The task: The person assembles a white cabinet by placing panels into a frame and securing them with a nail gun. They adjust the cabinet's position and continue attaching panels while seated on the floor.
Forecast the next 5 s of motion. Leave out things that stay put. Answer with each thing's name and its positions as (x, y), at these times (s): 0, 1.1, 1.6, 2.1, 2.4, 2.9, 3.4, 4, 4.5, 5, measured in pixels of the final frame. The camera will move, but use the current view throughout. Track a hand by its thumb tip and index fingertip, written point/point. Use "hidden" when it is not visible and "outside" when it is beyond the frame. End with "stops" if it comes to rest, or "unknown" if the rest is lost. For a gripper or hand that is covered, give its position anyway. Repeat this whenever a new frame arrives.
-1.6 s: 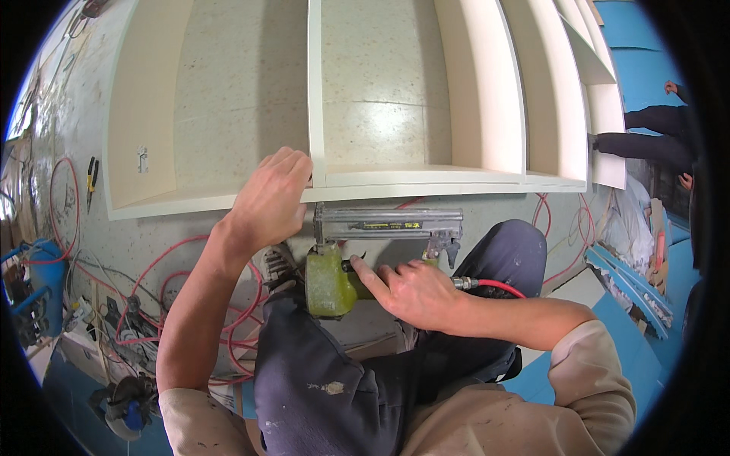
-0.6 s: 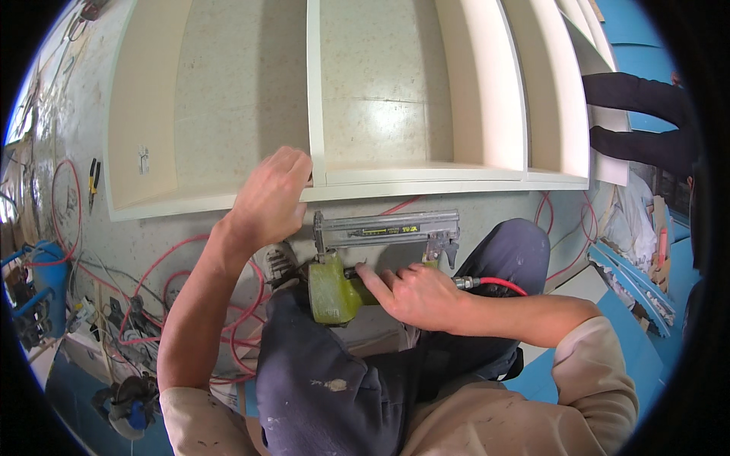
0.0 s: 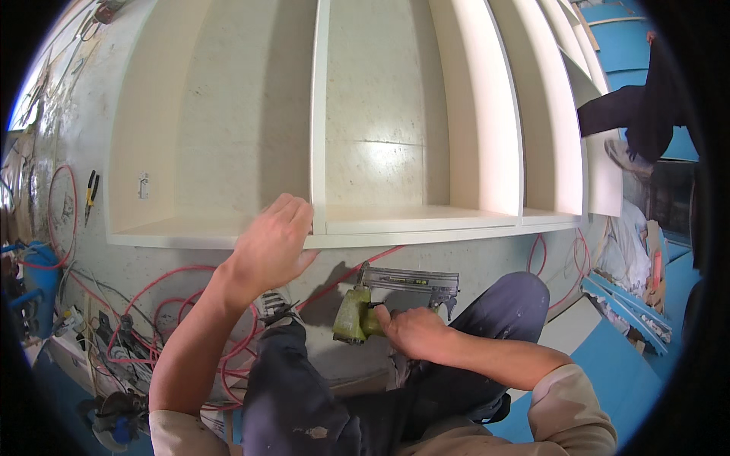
green pneumatic nail gun: (388, 303) (360, 301) (355, 306) (360, 288) (350, 294) (346, 287) (342, 287) (351, 294) (408, 286) (526, 351)
red air hose: (348, 274) (467, 324) (442, 342) (445, 327) (445, 320) (444, 303) (446, 298) (453, 308) (506, 336) (599, 319)
left hand: (314, 248)/(304, 227) (273, 258)/(285, 239) (333, 152)/(333, 168) (331, 190)/(339, 173) (350, 187)/(341, 153) (350, 190)/(347, 155) (346, 194)/(340, 155) (334, 197)/(345, 162) (342, 247)/(358, 201) (337, 248)/(313, 217)
right hand: (396, 331)/(388, 311) (383, 316)/(366, 292) (359, 309)/(353, 286) (359, 303)/(349, 274) (357, 307)/(337, 282) (357, 292)/(336, 270) (358, 289)/(341, 267) (363, 304)/(344, 286) (412, 311)/(405, 281) (524, 386)/(529, 372)

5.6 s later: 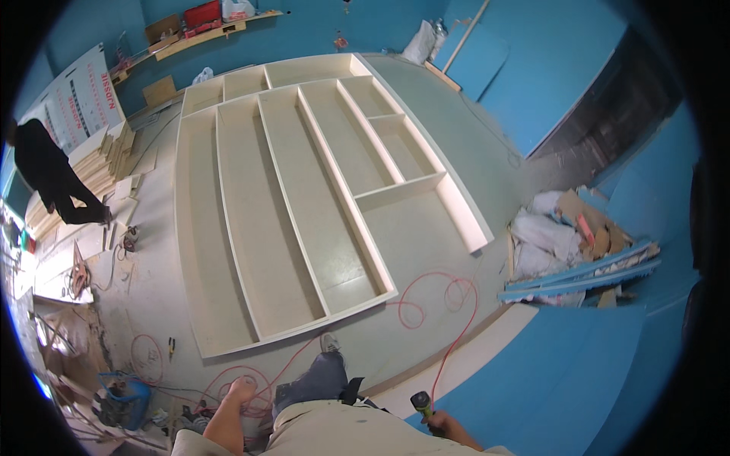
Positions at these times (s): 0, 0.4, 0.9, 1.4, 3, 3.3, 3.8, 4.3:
green pneumatic nail gun: (424, 407) (484, 372) (476, 251) (449, 148) outside (249, 14) (254, 72) (261, 78)
red air hose: (449, 351) (483, 316) (462, 261) (471, 183) outside (278, 2) (272, 54) (272, 65)
left hand: (258, 387)/(255, 385) (340, 311)/(334, 306) (314, 286)/(313, 291) (341, 244)/(340, 250) (289, 85)/(288, 92) (269, 64)/(270, 68) (267, 96)/(260, 99) (291, 89)/(292, 93)
right hand: (422, 421)/(428, 423) (461, 393)/(464, 393) (468, 258)/(470, 264) (444, 153)/(447, 157) outside (256, 10)/(252, 10) (254, 71)/(255, 72) (258, 78)/(260, 79)

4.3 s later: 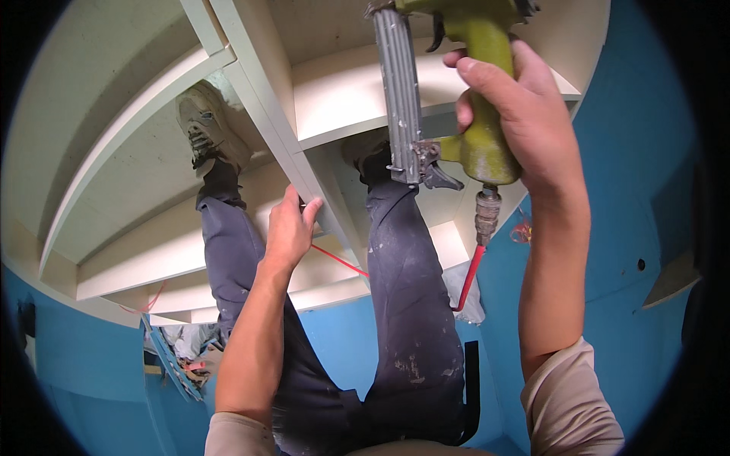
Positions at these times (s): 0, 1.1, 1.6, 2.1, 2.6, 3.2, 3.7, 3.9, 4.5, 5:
green pneumatic nail gun: (456, 80) (395, 62) (380, 72) (389, 68) (387, 69) (385, 69) (391, 71) (416, 65) (396, 16) (370, 22)
red air hose: (470, 279) (478, 264) (457, 272) (456, 268) (457, 266) (460, 262) (452, 267) (463, 266) (497, 216) (480, 176)
left hand: (320, 203)/(306, 192) (167, 82)/(165, 74) (165, 84)/(163, 76) (168, 75)/(168, 75) (166, 78)/(167, 76) (166, 77)/(168, 75) (167, 74)/(169, 73) (168, 74)/(170, 72) (151, 98)/(183, 48) (146, 103)/(176, 50)
right hand: (459, 56)/(458, 52) (444, 55)/(400, 34) (427, 68)/(383, 43) (429, 68)/(388, 46) (429, 68)/(385, 46) (427, 68)/(384, 43) (433, 70)/(392, 46) (452, 64)/(414, 41) outside outside/(348, 7)

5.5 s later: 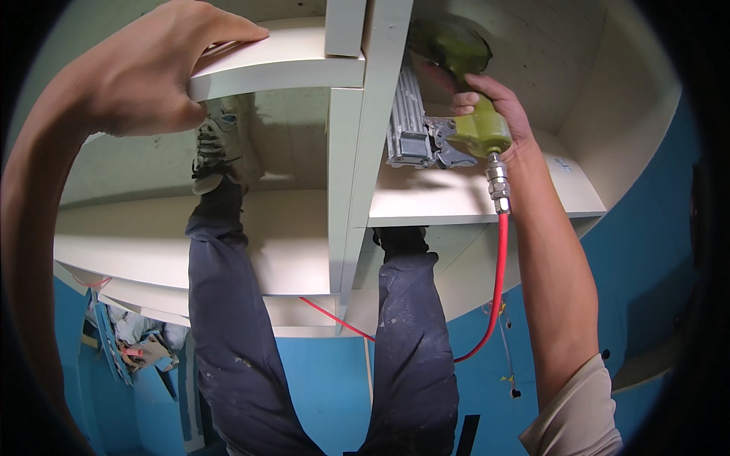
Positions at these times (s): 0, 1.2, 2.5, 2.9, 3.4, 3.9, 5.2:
green pneumatic nail gun: (451, 103) (591, 296) hidden hidden hidden hidden hidden
red air hose: (498, 291) (525, 421) hidden hidden hidden hidden hidden
left hand: (170, 121)/(244, 29) (343, 267)/(336, 185) unknown
right hand: (466, 73)/(451, 78) (582, 315)/(590, 288) unknown

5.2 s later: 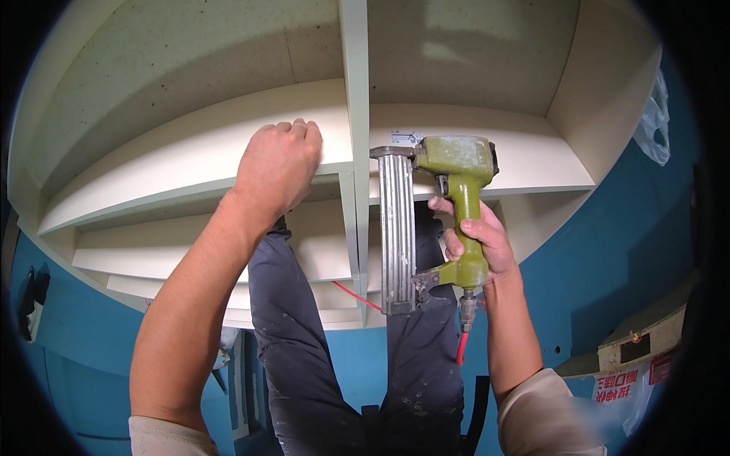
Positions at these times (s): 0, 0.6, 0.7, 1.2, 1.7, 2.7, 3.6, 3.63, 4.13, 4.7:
green pneumatic nail gun: (443, 214) (441, 125) (434, 122) (418, 123) (420, 123) (571, 323) hidden hidden (33, 322) hidden
red air hose: (461, 349) (486, 275) (484, 266) (482, 259) (480, 258) (190, 344) (192, 373) (195, 372) (187, 342) (162, 340)
left hand: (297, 154)/(300, 142) (293, 164)/(299, 142) (294, 163)/(300, 138) (293, 156)/(297, 141) (294, 160)/(298, 144) (206, 390)/(197, 370) (214, 386)/(215, 376) (207, 391)/(206, 380) (287, 364)/(297, 363) (138, 383)/(138, 377)
right hand: (467, 222)/(445, 190) (458, 115)/(433, 113) (445, 106)/(420, 108) (429, 106)/(404, 108) (434, 105)/(411, 110) (572, 326)/(569, 326) unknown

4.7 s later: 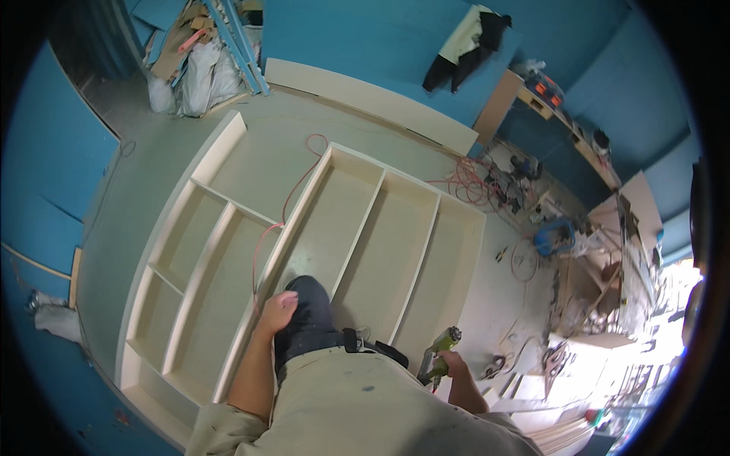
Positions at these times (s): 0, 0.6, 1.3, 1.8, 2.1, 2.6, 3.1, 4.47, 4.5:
green pneumatic nail gun: (439, 355) (391, 307) (391, 162) (355, 177) (274, 159) (243, 119) (218, 115) (240, 112) (243, 110)
red air hose: (257, 256) (264, 221) (383, 184) (306, 225) (259, 187) (247, 138) (221, 83) (250, 38) (252, 37)
left hand: (290, 305)/(291, 299) (225, 245)/(226, 248) (239, 143)/(241, 142) (312, 83)/(316, 86) (315, 69)/(314, 72) (325, 84)/(322, 85) (229, 68)/(231, 79) (285, 17)/(287, 20) (281, 13)/(283, 18)
right hand: (435, 352)/(433, 354) (393, 305)/(387, 307) (379, 172)/(383, 179) (336, 174)/(335, 180) (269, 153)/(267, 160) (232, 109)/(234, 120) (214, 99)/(217, 111) (236, 111)/(236, 116) (239, 109)/(239, 114)

